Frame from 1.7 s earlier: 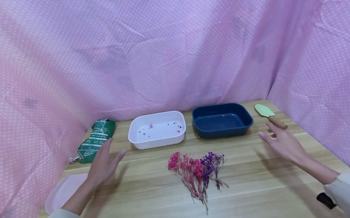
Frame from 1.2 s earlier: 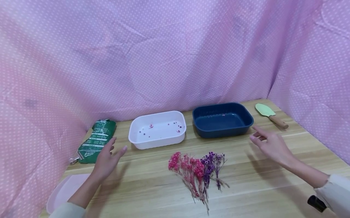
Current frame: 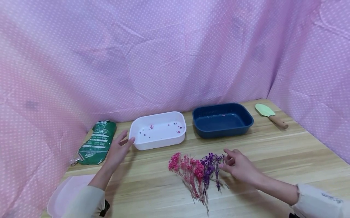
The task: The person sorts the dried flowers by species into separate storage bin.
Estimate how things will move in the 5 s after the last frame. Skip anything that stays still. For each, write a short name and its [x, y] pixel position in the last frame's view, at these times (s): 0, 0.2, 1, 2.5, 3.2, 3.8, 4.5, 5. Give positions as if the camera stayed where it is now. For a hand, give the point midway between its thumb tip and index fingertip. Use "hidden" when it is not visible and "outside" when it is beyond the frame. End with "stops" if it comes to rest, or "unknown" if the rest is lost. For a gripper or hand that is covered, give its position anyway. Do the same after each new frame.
purple dried flower sprig: [217, 164] [217, 164] [214, 164] [216, 163] [217, 159] [225, 155] [216, 152] [218, 157]
small purple dried flower sprig: hidden hidden hidden [219, 171] [219, 167] [219, 163] [209, 159] [211, 165]
purple dried flower sprig with twine: [206, 177] [206, 177] [205, 179] [203, 187] [203, 187] [203, 187] [203, 187] [206, 193]
right hand: [221, 159] [218, 164] [215, 167] [225, 173] [227, 168] [228, 168] [225, 168] unknown

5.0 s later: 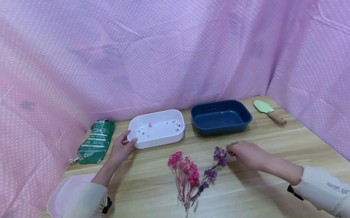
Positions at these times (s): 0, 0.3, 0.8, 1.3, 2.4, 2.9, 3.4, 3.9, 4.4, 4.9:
purple dried flower sprig: [216, 155] [217, 158] [215, 150] [207, 132] [181, 111] [172, 111] [162, 128] stops

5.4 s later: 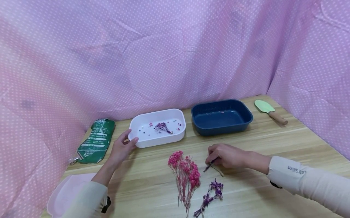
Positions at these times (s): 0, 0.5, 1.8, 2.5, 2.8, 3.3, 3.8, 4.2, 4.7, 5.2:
small purple dried flower sprig: [212, 163] [211, 148] [184, 121] [174, 117] [173, 130] stops
right hand: [209, 165] [207, 152] [181, 122] [170, 117] [170, 117] [177, 126] [204, 149] [211, 159] [208, 191] [209, 198]

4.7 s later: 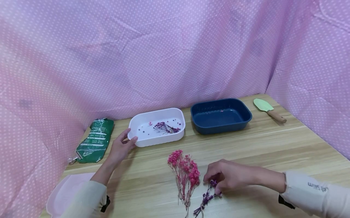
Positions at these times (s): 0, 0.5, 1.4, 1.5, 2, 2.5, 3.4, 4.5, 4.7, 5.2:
purple dried flower sprig with twine: [209, 195] [208, 195] [204, 166] [202, 160] [190, 144] [182, 132] [166, 126] [169, 128] stops
right hand: [208, 190] [209, 196] [203, 169] [201, 163] [191, 145] [185, 133] [167, 125] [216, 129] [228, 130] [239, 128]

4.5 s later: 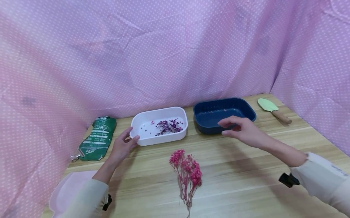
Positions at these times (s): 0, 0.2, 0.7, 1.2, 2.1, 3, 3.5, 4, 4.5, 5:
pink dried flower sprig: [178, 162] [178, 162] [178, 162] [178, 162] [178, 162] [178, 162] [178, 161] [184, 162] [190, 157] [186, 159]
left hand: [132, 132] [132, 132] [132, 132] [125, 137] [156, 160] [168, 170] [180, 177] [180, 181] [182, 168] [182, 176]
right hand: [220, 129] [232, 131] [243, 129] [259, 120] [253, 113] [251, 114] stops

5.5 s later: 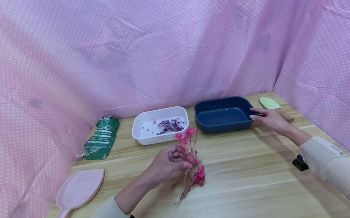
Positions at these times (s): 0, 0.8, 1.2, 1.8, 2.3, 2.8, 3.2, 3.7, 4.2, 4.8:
pink dried flower sprig: [185, 140] [185, 123] [189, 115] [197, 107] [207, 105] [211, 113] stops
left hand: [188, 162] [185, 135] [189, 125] [198, 113] [203, 105] [191, 118] [176, 140] [173, 154] [181, 171] [182, 176]

